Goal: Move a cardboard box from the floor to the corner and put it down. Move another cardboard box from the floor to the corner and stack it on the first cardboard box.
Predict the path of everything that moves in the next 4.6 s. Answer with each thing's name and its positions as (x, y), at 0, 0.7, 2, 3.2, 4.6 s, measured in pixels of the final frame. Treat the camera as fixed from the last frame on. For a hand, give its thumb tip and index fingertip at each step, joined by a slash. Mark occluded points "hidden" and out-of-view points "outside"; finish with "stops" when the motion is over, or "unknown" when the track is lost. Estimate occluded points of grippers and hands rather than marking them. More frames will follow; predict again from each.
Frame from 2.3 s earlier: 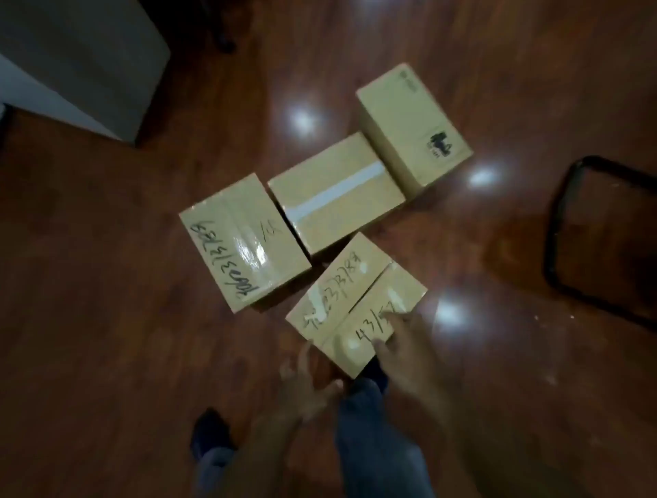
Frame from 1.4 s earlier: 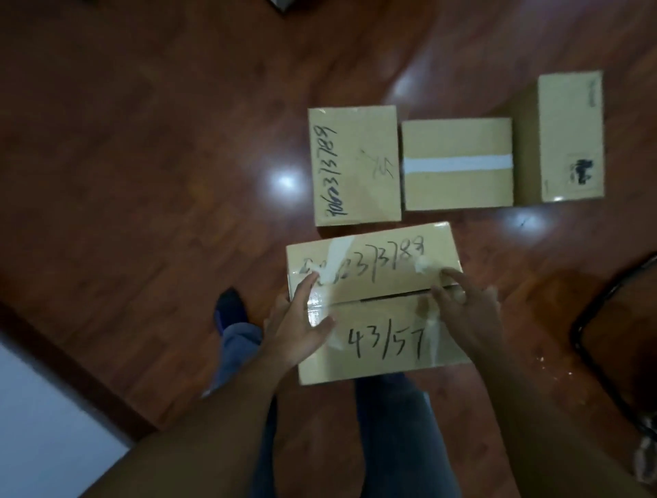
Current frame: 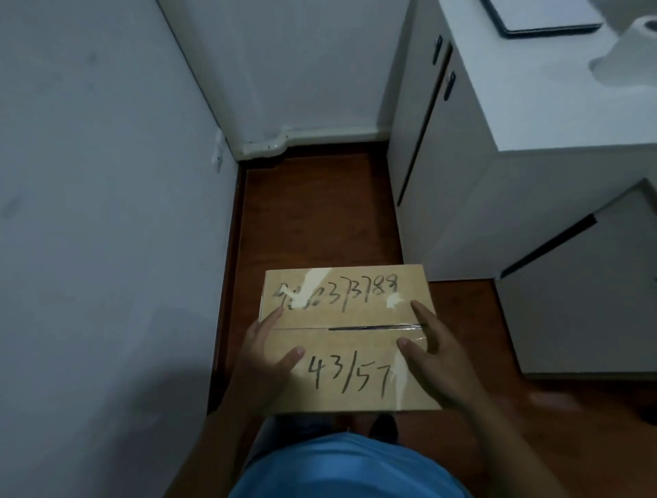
cardboard box marked 43/57: (347, 337) (294, 183) (272, 188) hidden hidden
left hand: (301, 348)/(284, 306) (256, 175)/(248, 153) (253, 181)/(248, 175) (348, 341)/(339, 340) outside
right hand: (400, 338)/(416, 297) (330, 169)/(340, 143) (285, 176)/(289, 172) (326, 398)/(322, 388) outside

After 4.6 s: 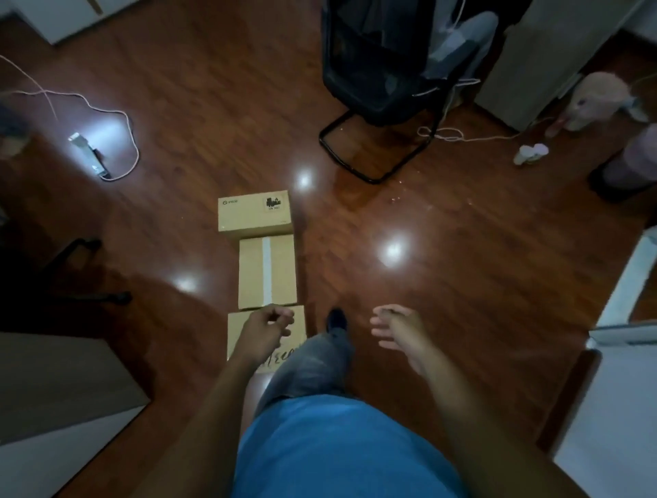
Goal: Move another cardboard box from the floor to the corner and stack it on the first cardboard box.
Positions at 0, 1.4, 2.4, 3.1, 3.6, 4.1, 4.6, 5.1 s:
cardboard box marked 54/57: (255, 214) (260, 210) (279, 142) (376, 383) outside outside hidden hidden
left hand: (288, 314)/(293, 319) (231, 188)/(215, 194) (295, 159)/(248, 168) (417, 428)/outside outside outside unknown
right hand: (378, 312)/(371, 314) (278, 183)/(286, 194) (304, 109)/(278, 98) (354, 337)/(308, 342) outside outside outside unknown

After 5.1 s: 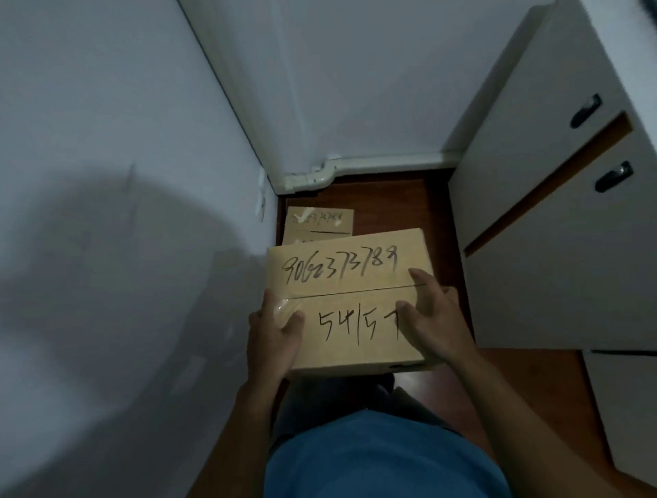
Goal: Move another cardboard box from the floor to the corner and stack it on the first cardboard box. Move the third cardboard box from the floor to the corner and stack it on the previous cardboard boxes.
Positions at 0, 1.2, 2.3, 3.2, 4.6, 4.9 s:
cardboard box marked 54/57: (351, 300) (316, 231) (313, 222) stops
left hand: (298, 310)/(281, 290) (288, 233)/(275, 216) (457, 482)/(452, 477) outside outside outside
right hand: (403, 298)/(414, 268) (334, 229)/(342, 217) outside outside outside outside

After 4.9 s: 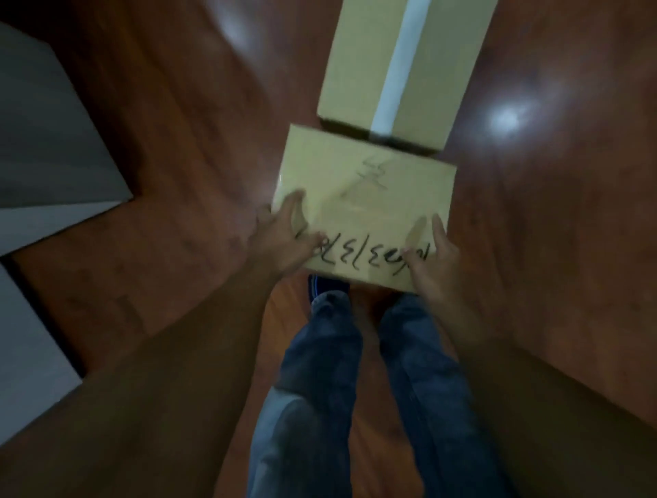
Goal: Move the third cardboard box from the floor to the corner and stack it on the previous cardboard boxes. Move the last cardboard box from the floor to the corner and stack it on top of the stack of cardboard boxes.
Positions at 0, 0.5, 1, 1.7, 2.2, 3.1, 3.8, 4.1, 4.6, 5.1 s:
cardboard box with clear tape and bold handwritten number: (363, 207) outside hidden outside outside outside outside stops

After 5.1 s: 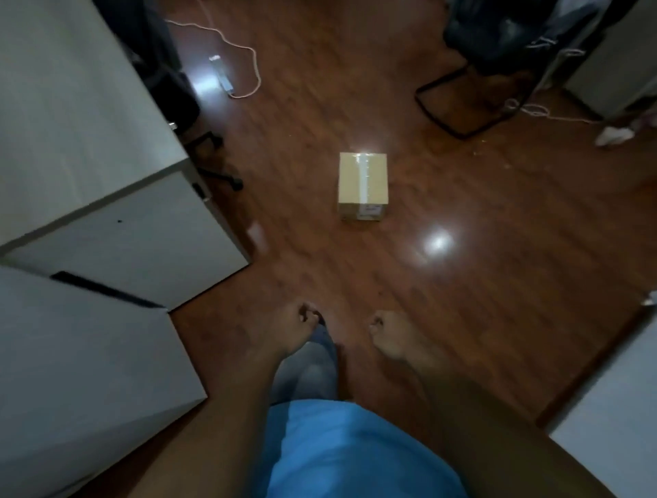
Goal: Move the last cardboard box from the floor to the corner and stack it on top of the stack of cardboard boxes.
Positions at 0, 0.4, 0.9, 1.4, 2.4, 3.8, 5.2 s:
cardboard box with white tape stripe: (362, 184) (362, 184) (362, 184) (363, 180) (362, 164) (466, 317) outside
left hand: (314, 314)/(317, 314) (374, 185)/(375, 187) (389, 139)/(382, 142) (365, 188)/(348, 189) (355, 158)/(339, 152) (557, 349)/(548, 422) unknown
right hand: (374, 328)/(372, 330) (425, 198)/(421, 204) (422, 143)/(420, 147) (368, 165)/(368, 156) (381, 141)/(384, 131) (477, 237)/(425, 224) outside

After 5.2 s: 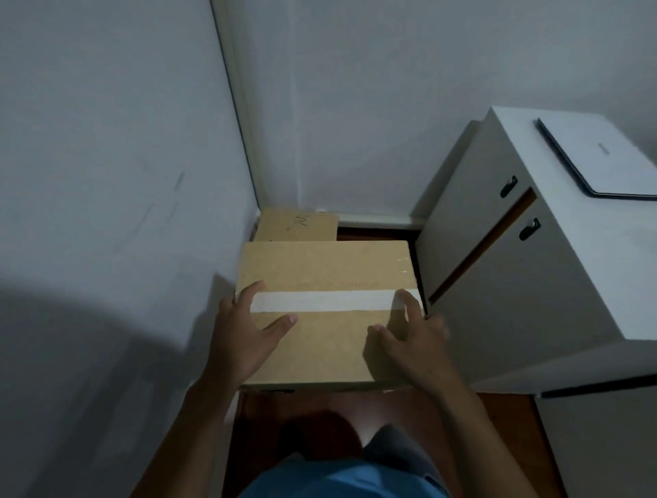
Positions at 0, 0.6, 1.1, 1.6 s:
cardboard box with white tape stripe: (328, 310) (309, 214) (297, 183) (294, 204)
left hand: (292, 313)/(263, 280) (278, 214)/(263, 205) (277, 185)/(265, 180) (266, 219)/(265, 195)
right hand: (376, 324)/(396, 288) (341, 215)/(352, 204) (320, 185)/(333, 186) (319, 215)/(330, 204)

